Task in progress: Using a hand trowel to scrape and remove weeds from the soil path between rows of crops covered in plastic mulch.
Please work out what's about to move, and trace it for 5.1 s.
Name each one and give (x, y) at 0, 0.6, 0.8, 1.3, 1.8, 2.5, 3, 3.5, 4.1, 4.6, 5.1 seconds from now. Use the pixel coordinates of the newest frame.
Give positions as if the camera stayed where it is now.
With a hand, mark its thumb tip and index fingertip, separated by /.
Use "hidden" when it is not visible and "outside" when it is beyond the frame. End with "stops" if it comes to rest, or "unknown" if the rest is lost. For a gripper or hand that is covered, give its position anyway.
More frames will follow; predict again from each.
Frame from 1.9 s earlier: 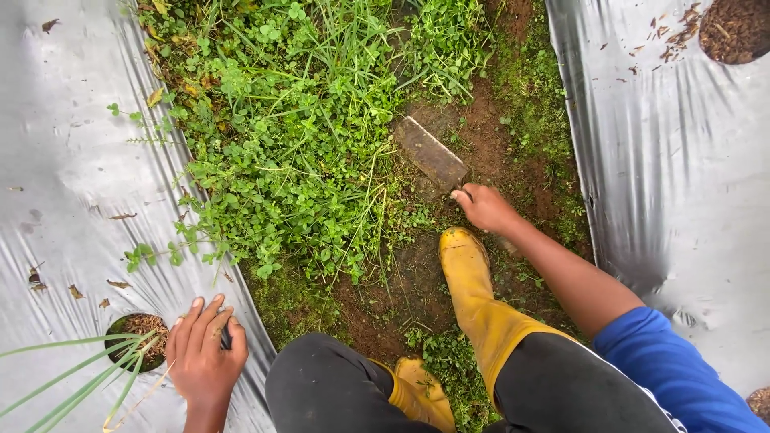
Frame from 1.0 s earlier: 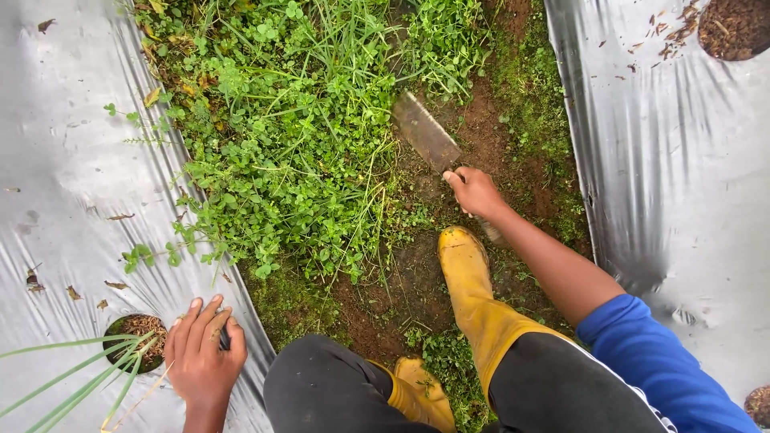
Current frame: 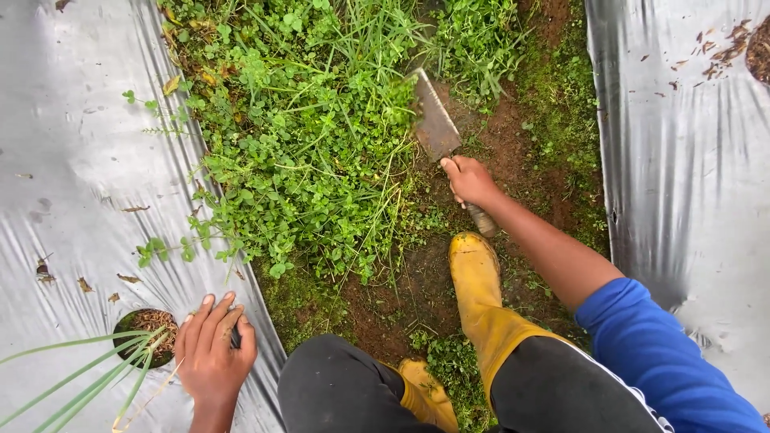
flat-bladed hand trowel: (439, 132) (449, 102) (440, 108) (435, 94) (416, 109) (418, 131) (421, 163) (520, 111) (477, 120) (549, 22) (531, 13)
right hand: (445, 160)/(451, 177) (449, 136)/(448, 154) (447, 141)/(453, 158) (440, 125)/(439, 142) (422, 130)/(429, 148) (426, 154)/(438, 170) (428, 190)/(440, 204) (512, 165)/(514, 174) (476, 172)/(484, 176) (517, 63)/(523, 61) (503, 50)/(507, 59)

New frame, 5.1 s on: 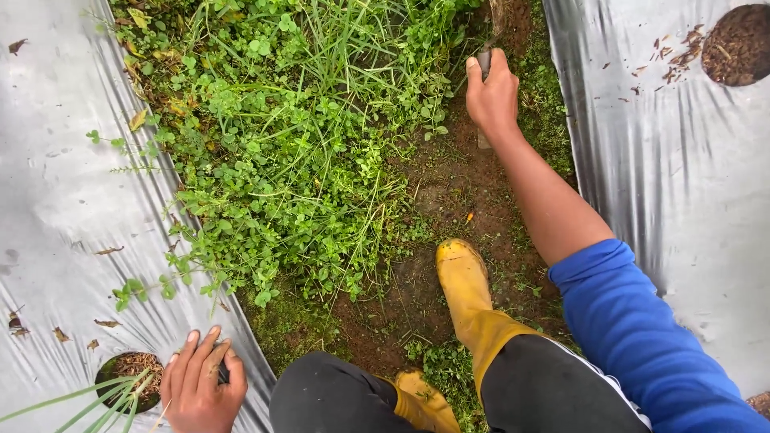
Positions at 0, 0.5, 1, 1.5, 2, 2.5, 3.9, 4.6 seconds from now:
flat-bladed hand trowel: (496, 26) (500, 32) (505, 26) (487, 26) (485, 28) (484, 38) (476, 80) (456, 130)
right hand: (472, 63)/(476, 72) (479, 58)/(476, 80) (482, 53)/(479, 68) (473, 50)/(471, 75) (467, 59)/(464, 84) (468, 72)/(465, 93) (460, 119)/(458, 140) (453, 160)/(453, 182)

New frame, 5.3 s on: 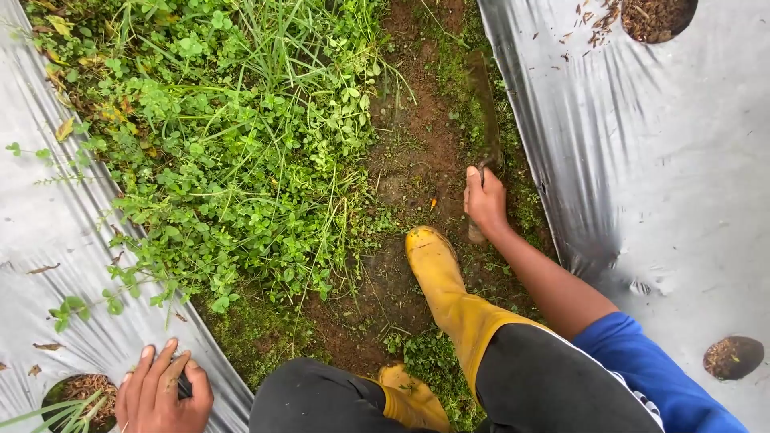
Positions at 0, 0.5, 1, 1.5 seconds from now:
flat-bladed hand trowel: (488, 129) (460, 147) (491, 129) (452, 121)
right hand: (471, 172)/(468, 190) (454, 182)/(458, 204) (473, 173)/(471, 193) (448, 160)/(445, 176)

